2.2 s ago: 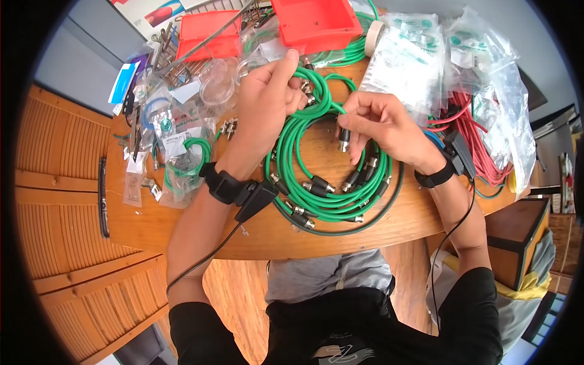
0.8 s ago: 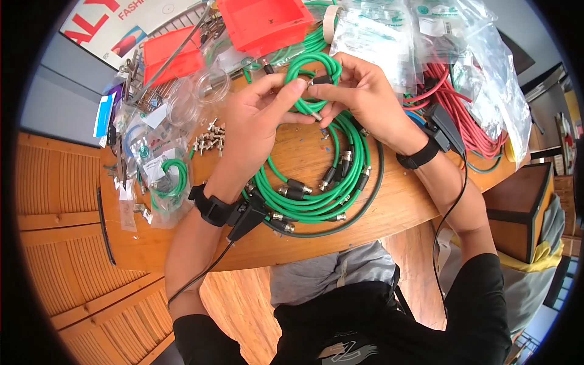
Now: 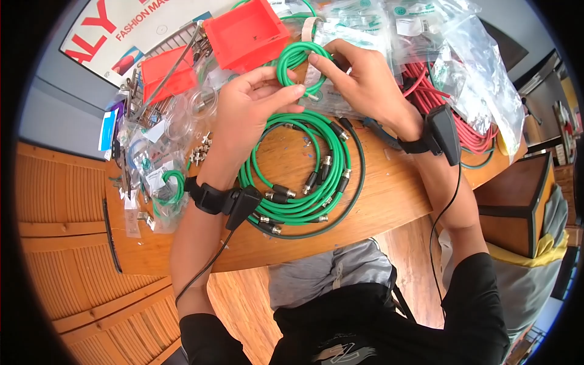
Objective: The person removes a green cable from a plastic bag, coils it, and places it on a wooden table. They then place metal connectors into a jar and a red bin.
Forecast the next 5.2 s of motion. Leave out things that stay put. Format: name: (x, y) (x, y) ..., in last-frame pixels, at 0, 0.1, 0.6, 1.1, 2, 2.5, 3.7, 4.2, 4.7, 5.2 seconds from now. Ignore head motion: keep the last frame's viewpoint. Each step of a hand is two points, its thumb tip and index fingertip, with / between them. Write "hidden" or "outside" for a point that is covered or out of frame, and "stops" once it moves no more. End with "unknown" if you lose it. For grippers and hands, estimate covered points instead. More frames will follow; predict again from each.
small coiled green cable: (303, 68) (312, 62) (359, 28) (317, 72) (310, 122) (357, 39) (291, 110) (289, 100) (294, 116) (296, 97)
clear plastic bag with white label: (342, 78) (336, 77) (350, 76) (287, 123) (230, 164) (229, 147) (251, 150) (251, 153) (251, 162) (235, 150)
second clear plastic bag with label: hidden hidden hidden hidden (269, 112) (316, 48) (311, 77) stops
left hand: (298, 87)/(299, 76) (307, 73)/(307, 66) (323, 92)/(308, 75) (276, 99)/(278, 97) (241, 121)/(243, 116) (220, 112)/(226, 117) (258, 131)/(257, 120) (252, 125)/(258, 116) (250, 123)/(258, 127) (254, 136)/(248, 127)
right hand: (314, 60)/(323, 60) (325, 60)/(339, 66) (366, 28)/(364, 42) (321, 72)/(315, 54) (303, 122)/(301, 125) (358, 46)/(359, 54) (299, 103)/(288, 91) (299, 92)/(288, 77) (301, 108)/(287, 92) (303, 88)/(293, 79)

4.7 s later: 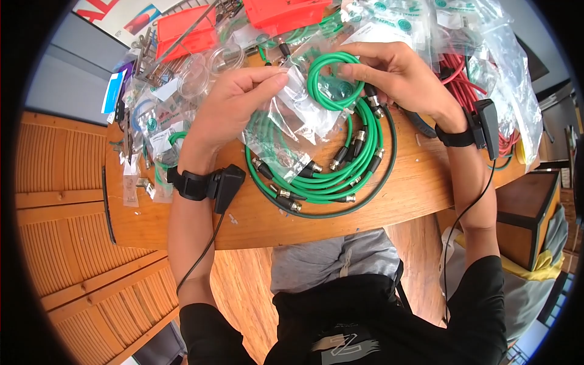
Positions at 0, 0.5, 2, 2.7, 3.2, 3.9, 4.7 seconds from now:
small coiled green cable: (335, 81) (340, 61) (337, 101) (320, 83) (316, 84) (314, 74) (324, 48)
clear plastic bag with white label: (294, 119) (278, 100) (300, 93) (294, 84) (284, 77) (281, 49) (272, 27)
left hand: (285, 81)/(290, 88) (287, 96)/(280, 86) (320, 134)/(293, 60) (325, 105)/(301, 47) (272, 72)/(257, 118) (274, 55)/(280, 53) (261, 46)/(290, 49)
right hand: (346, 73)/(329, 56) (351, 52)/(337, 43) (344, 91)/(338, 83) (326, 80)/(329, 80) (325, 82)/(331, 79) (326, 72)/(325, 70) (337, 52)/(338, 56)

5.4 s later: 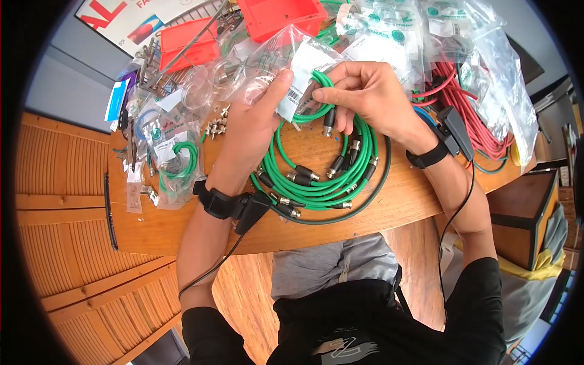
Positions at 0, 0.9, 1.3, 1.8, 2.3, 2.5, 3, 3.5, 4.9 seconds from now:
small coiled green cable: (312, 97) (311, 84) (310, 83) (309, 83) (307, 87) (311, 89) (298, 75) (297, 71) (319, 53)
clear plastic bag with white label: (278, 71) (284, 49) (283, 50) (292, 59) (293, 68) (298, 69) (305, 55) (302, 55) (321, 62)
left hand: (285, 71)/(301, 69) (304, 102)/(308, 94) (330, 112)/(333, 90) (321, 107)/(321, 96) (322, 111)/(316, 107) (322, 114)/(318, 109) (318, 97)/(309, 100) (322, 96)/(329, 93) (313, 86)/(317, 79)
right hand: (318, 94)/(322, 95) (326, 75)/(326, 78) (324, 75)/(328, 75) (330, 77)/(341, 72) (327, 85)/(335, 68) (331, 86)/(336, 75) (324, 92)/(331, 88) (327, 76)/(318, 85) (331, 72)/(333, 65)

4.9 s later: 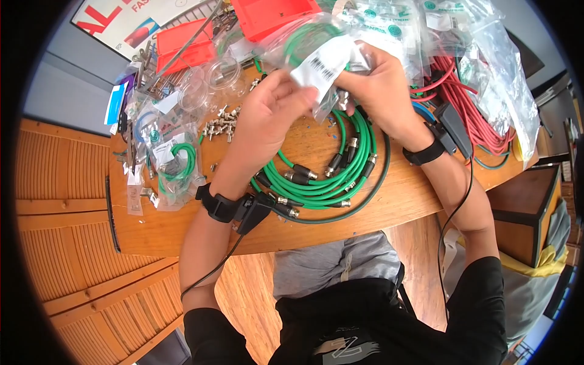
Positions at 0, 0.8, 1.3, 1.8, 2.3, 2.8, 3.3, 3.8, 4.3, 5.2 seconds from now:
small coiled green cable: (312, 50) (302, 51) (308, 68) (309, 72) (311, 73) (309, 69) (311, 83) (317, 78) (314, 59) (302, 42)
clear plastic bag with white label: (315, 59) (311, 64) (315, 73) (316, 80) (321, 81) (313, 75) (311, 87) (315, 92) (311, 70) (304, 58)
left hand: (306, 84)/(312, 77) (316, 104)/(314, 81) (312, 96)/(316, 89) (311, 92)/(316, 84) (309, 98)/(309, 101) (308, 96)/(316, 100) (310, 103)/(323, 96) (289, 81)/(302, 106) (302, 88)/(309, 92) (290, 74)/(302, 70)
right hand: (325, 69)/(328, 62) (325, 92)/(321, 83) (325, 85)/(319, 80) (318, 87)/(312, 80) (312, 90)/(310, 82) (315, 84)/(328, 47) (312, 97)/(307, 81) (314, 93)/(317, 76) (322, 85)/(324, 74) (333, 66)/(338, 60)

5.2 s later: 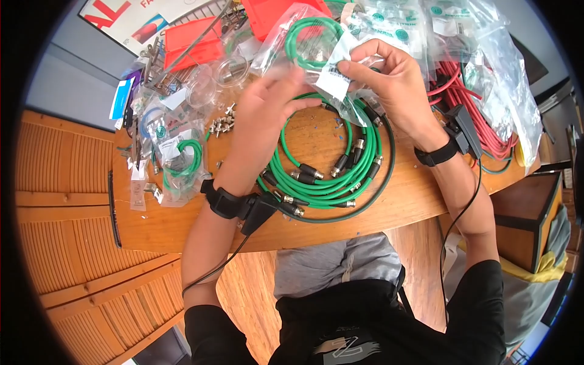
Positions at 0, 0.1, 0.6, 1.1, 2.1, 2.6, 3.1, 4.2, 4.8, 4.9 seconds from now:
small coiled green cable: (313, 43) (308, 52) (297, 67) (315, 60) (195, 111) (178, 160) stops
clear plastic bag with white label: (315, 59) (312, 65) (305, 78) (317, 85) (202, 140) (169, 170) stops
left hand: (300, 74)/(312, 71) (287, 70)/(298, 59) (298, 79)/(300, 60) (309, 93)/(313, 82) (192, 120)/(200, 114) (175, 138)/(158, 114) (173, 106)/(181, 104) (280, 90)/(277, 89) (286, 123)/(266, 121) (285, 122)/(265, 126)
right hand: (342, 68)/(347, 63) (337, 75)/(344, 70) (336, 67)/(345, 53) (337, 66)/(341, 79) (326, 102)/(340, 112) (320, 104)/(336, 113) (324, 95)/(339, 107) (328, 88)/(345, 86) (340, 70)/(353, 70) (339, 70)/(351, 70)

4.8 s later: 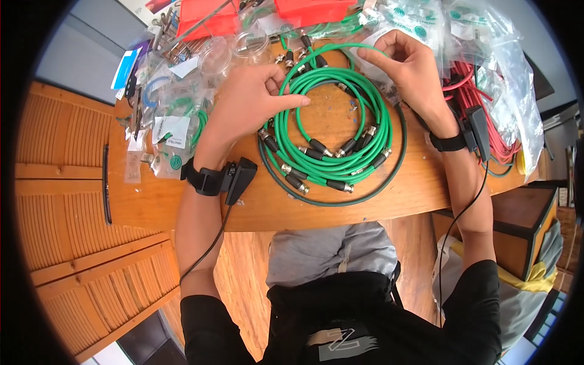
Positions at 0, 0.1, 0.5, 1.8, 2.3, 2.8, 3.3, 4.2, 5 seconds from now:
green cable with metal connectors: (330, 47) (328, 47) (302, 43) (271, 93) (302, 97) (319, 87) (338, 118) (341, 120) (342, 97)
left hand: (300, 98)/(280, 95) (300, 97)/(278, 100) (274, 46)/(273, 77) (204, 35)/(223, 29) (241, 20)/(265, 17) (234, 26)/(258, 30) (316, 72)/(323, 79) (338, 77)/(339, 45) (310, 64)/(299, 70)
right hand: (362, 52)/(374, 55) (361, 52)/(372, 54) (349, 70)/(363, 67) (344, 74)/(351, 64) (359, 55)/(342, 55) (433, 15)/(416, 5) (396, 32)/(382, 19) (350, 52)/(337, 76) (359, 48)/(365, 73)

